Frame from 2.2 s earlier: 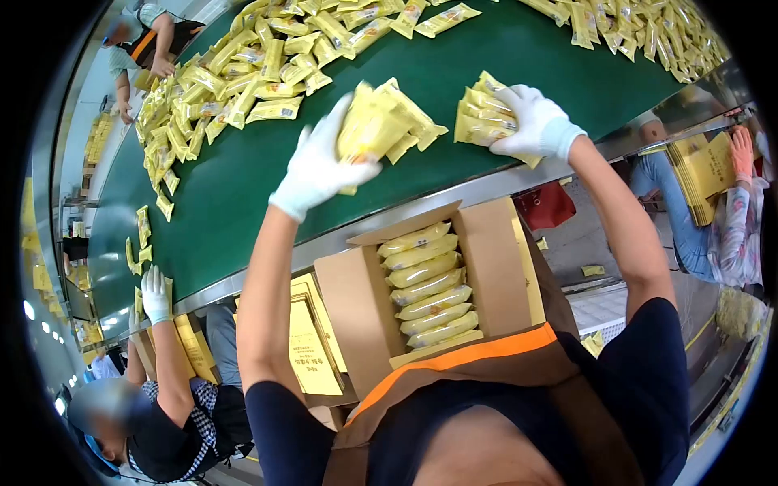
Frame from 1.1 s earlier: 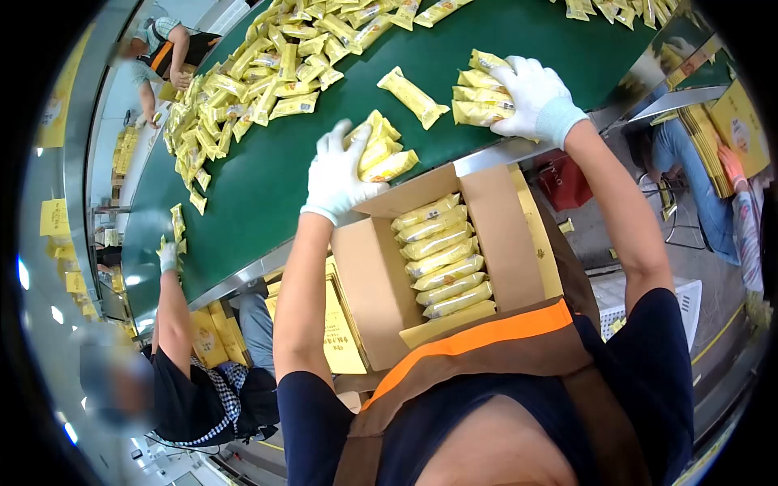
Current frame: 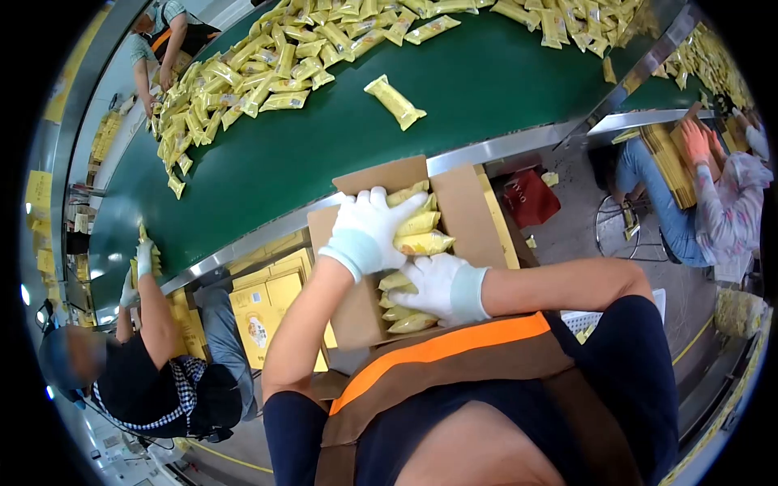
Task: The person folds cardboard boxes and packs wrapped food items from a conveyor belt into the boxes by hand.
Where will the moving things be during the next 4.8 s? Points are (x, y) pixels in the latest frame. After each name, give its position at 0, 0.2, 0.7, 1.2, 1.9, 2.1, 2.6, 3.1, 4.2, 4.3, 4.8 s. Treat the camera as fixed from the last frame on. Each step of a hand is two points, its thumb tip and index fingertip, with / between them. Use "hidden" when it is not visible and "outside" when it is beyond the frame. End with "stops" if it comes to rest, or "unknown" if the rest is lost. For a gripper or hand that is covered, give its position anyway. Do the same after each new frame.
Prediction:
yellow cardboard box: (411, 258) (411, 258) (411, 258) (411, 258) (411, 258) (411, 258) (411, 258) (411, 258) (419, 261) (419, 259) (392, 251)
bunch of yellow snack packets: (413, 221) (414, 226) (401, 208) (401, 208) (401, 208) (401, 208) (401, 208) (401, 208) hidden hidden hidden
bunch of yellow snack packets: (407, 301) (413, 302) (425, 296) (425, 296) (425, 296) (425, 296) (425, 296) (425, 296) (425, 296) (425, 296) hidden
pair of yellow snack packets: hidden hidden hidden (351, 104) (412, 67) (413, 92) (355, 115) (317, 159) (411, 229) (411, 229) hidden
pair of yellow snack packets: hidden hidden (412, 27) (379, 69) (462, 40) (431, 62) (425, 83) (380, 251) (421, 279) (421, 279) hidden
left hand: (401, 254)/(419, 195) (407, 250)/(422, 202) (316, 143)/(296, 116) (322, 139)/(310, 124) (395, 80)/(397, 55) (393, 98)/(409, 76) (346, 140)/(340, 114) (341, 199)/(320, 166) (311, 262)/(299, 225) (325, 266)/(314, 227) (314, 246)/(308, 206)
right hand: (432, 314)/(395, 296) (446, 310)/(423, 304) (394, 8)/outside (384, 104)/(377, 88) (457, 48)/(468, 34) (427, 67)/(428, 49) (437, 95)/(431, 80) (411, 269)/(396, 259) (490, 258)/(471, 259) (489, 253)/(470, 255) (452, 283)/(443, 281)

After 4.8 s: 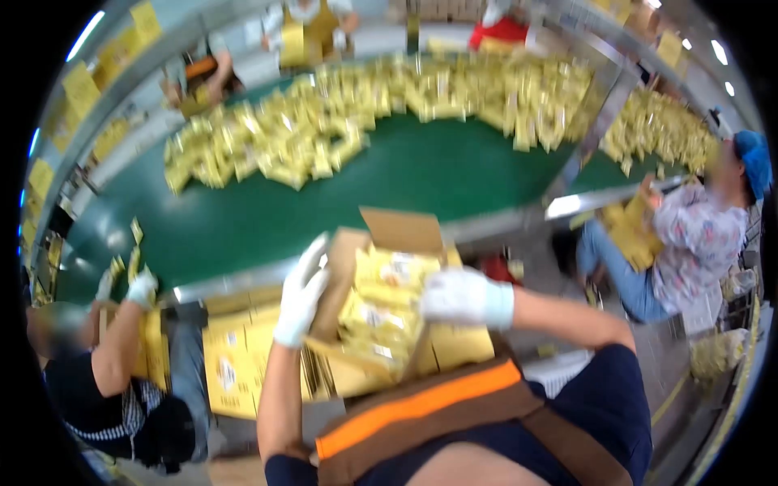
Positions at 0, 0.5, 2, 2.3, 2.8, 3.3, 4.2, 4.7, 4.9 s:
yellow cardboard box: (383, 298) outside hidden hidden hidden hidden hidden hidden hidden
yellow cardboard box: (447, 346) (383, 303) (400, 309) (392, 307) (351, 282) (356, 314) (384, 279) (347, 306) (349, 309)
left hand: (324, 271)/(324, 239) (376, 311)/(371, 292) (325, 337)/(329, 321) (324, 326)/(326, 308) (200, 316)/(233, 235) (353, 417)/(404, 344) (331, 317)/(326, 301) (334, 312)/(323, 270) (319, 316)/(298, 270)
right hand: (439, 314)/(431, 311) outside (504, 253)/(524, 209) (459, 272)/(458, 264) (377, 308)/(387, 308) (401, 296)/(373, 274) (400, 345)/(364, 328) (345, 369)/(349, 359) (363, 328)/(354, 293)

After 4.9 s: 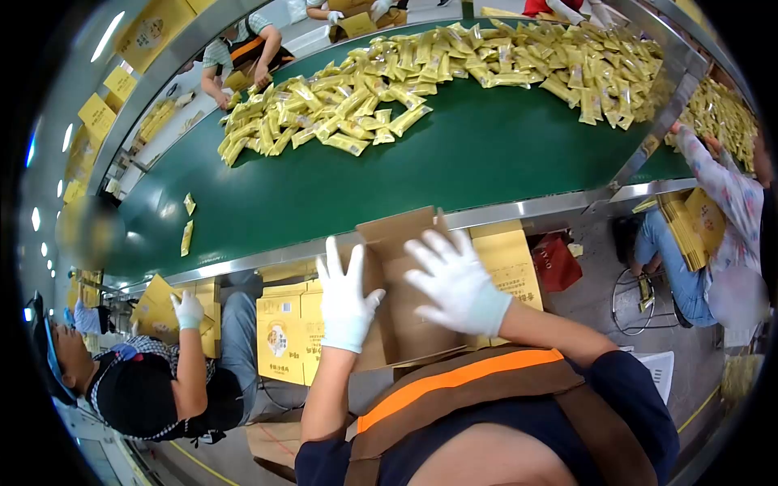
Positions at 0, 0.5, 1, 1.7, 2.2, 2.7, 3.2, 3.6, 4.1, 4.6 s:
yellow cardboard box: (407, 295) (411, 290) (377, 319) (369, 297) (362, 299) (374, 306) (449, 288) (458, 285) stops
loose cluster of yellow snack packets: hidden hidden (371, 109) (470, 133) (479, 141) (439, 152) (446, 155) (446, 155) hidden hidden
bunch of yellow snack packets: hidden hidden hidden hidden hidden hidden hidden (468, 176) (436, 185) (404, 173)
bunch of yellow snack packets: hidden hidden hidden hidden hidden hidden hidden (526, 138) (522, 170) (490, 174)
left hand: (377, 294)/(358, 249) (382, 297)/(351, 268) (347, 302)/(345, 273) (311, 238)/(319, 233) (332, 244)/(338, 241) (357, 292)/(351, 264) (424, 295)/(402, 249) (400, 190)/(402, 170) (426, 197)/(430, 181) (398, 194)/(406, 166)
right hand: (419, 311)/(413, 276) (442, 282)/(446, 254) (416, 157)/(421, 158) (429, 124)/(437, 112) (438, 77)/(441, 60) (415, 122)/(405, 116) (477, 297)/(481, 284) (532, 164)/(517, 150) (530, 179)/(526, 164) (499, 191)/(495, 164)

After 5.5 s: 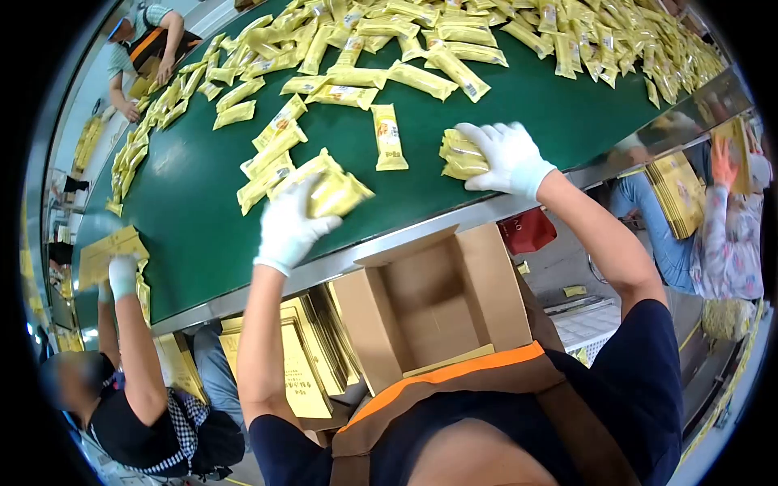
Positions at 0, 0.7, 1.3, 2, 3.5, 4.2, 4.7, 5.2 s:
bunch of yellow snack packets: (323, 190) (321, 187) (294, 187) (302, 229) (437, 284) (439, 263) stops
bunch of yellow snack packets: (464, 154) (416, 154) (417, 162) (449, 168) (438, 355) (452, 318) stops
bunch of yellow snack packets: hidden hidden hidden hidden hidden (279, 135) (340, 179) (415, 168)
left hand: (338, 220)/(320, 174) (330, 217)/(309, 167) (301, 219)/(275, 172) (313, 256)/(275, 195) (426, 300)/(443, 266) (279, 137)/(249, 126) (343, 197)/(325, 166) (401, 189)/(396, 154)
right hand: (472, 185)/(467, 135) (436, 177)/(406, 138) (430, 190)/(416, 144) (450, 196)/(433, 131) (448, 370)/(436, 361) (461, 13)/(470, 11) (391, 112)/(380, 85) (480, 177)/(479, 151)

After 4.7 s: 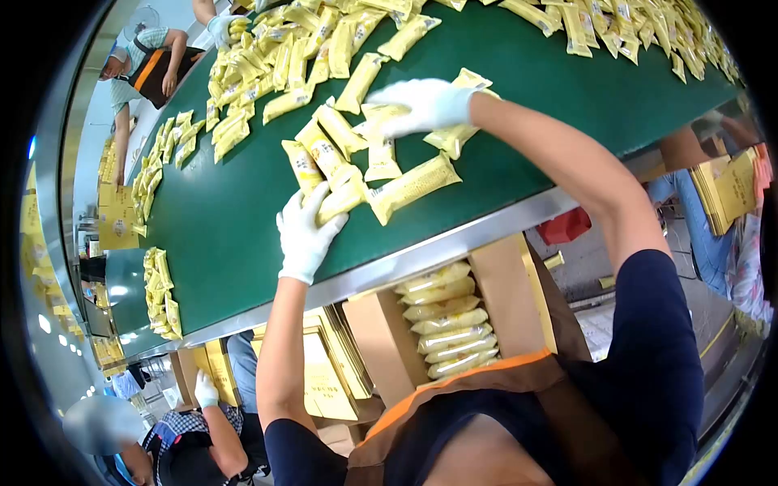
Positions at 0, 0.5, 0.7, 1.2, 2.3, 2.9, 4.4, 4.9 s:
bunch of yellow snack packets: (340, 198) (410, 191) (407, 202) (371, 221) (306, 208) (324, 191) (304, 208) (434, 329)
bunch of yellow snack packets: hidden (474, 176) (463, 103) (485, 137) (481, 151) (411, 182) (456, 132) (449, 355)
left hand: (344, 218)/(323, 186) (396, 217)/(386, 177) (389, 226)/(395, 191) (364, 242)/(351, 202) (322, 230)/(300, 205) (341, 215)/(303, 191) (325, 223)/(270, 180) (430, 375)/(429, 275)
right hand: (381, 122)/(369, 90) (492, 188)/(488, 158) (475, 116)/(479, 97) (495, 159)/(485, 118) (491, 184)/(465, 133) (433, 206)/(386, 169) (470, 173)/(453, 92) (470, 374)/(442, 352)

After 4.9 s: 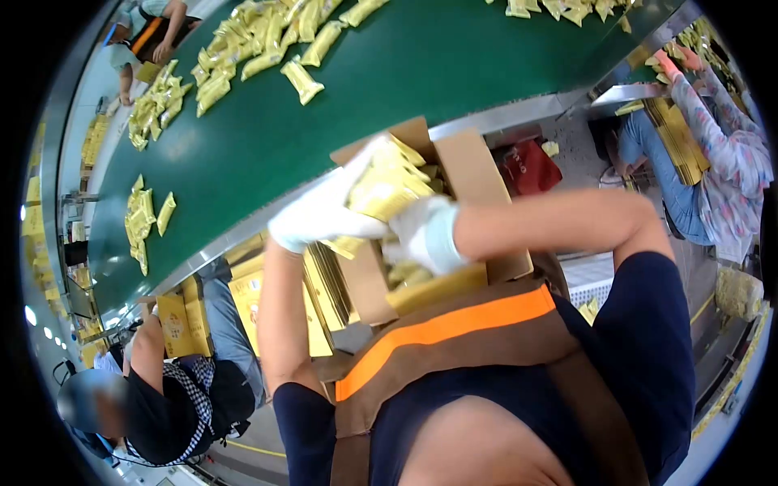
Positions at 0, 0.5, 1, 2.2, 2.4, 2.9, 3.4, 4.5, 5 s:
bunch of yellow snack packets: (387, 185) (425, 193) (432, 197) (421, 184) (421, 184) (421, 184) (421, 184) hidden hidden
bunch of yellow snack packets: (411, 261) (422, 274) (433, 264) (436, 254) (436, 254) (436, 254) (436, 254) (436, 254) hidden
pair of yellow snack packets: hidden hidden hidden (295, 95) (361, 101) (367, 104) (312, 125) (436, 172) hidden
pair of yellow snack packets: hidden hidden hidden (427, 57) (429, 62) (409, 72) (404, 70) (444, 236) hidden
left hand: (383, 231)/(383, 143) (422, 214)/(443, 165) (426, 217)/(437, 171) (302, 101)/(278, 80) (353, 98)/(336, 61) (380, 122)/(349, 79) (320, 123)/(304, 106) (436, 204)/(442, 158) (455, 209)/(436, 158)
right hand: (429, 265)/(402, 245) (443, 290)/(401, 273) (465, 276)/(446, 277) (441, 51)/(437, 29) (459, 47)/(449, 32) (406, 42)/(406, 33) (422, 80)/(401, 59) (483, 284)/(463, 272) (476, 201)/(470, 196)

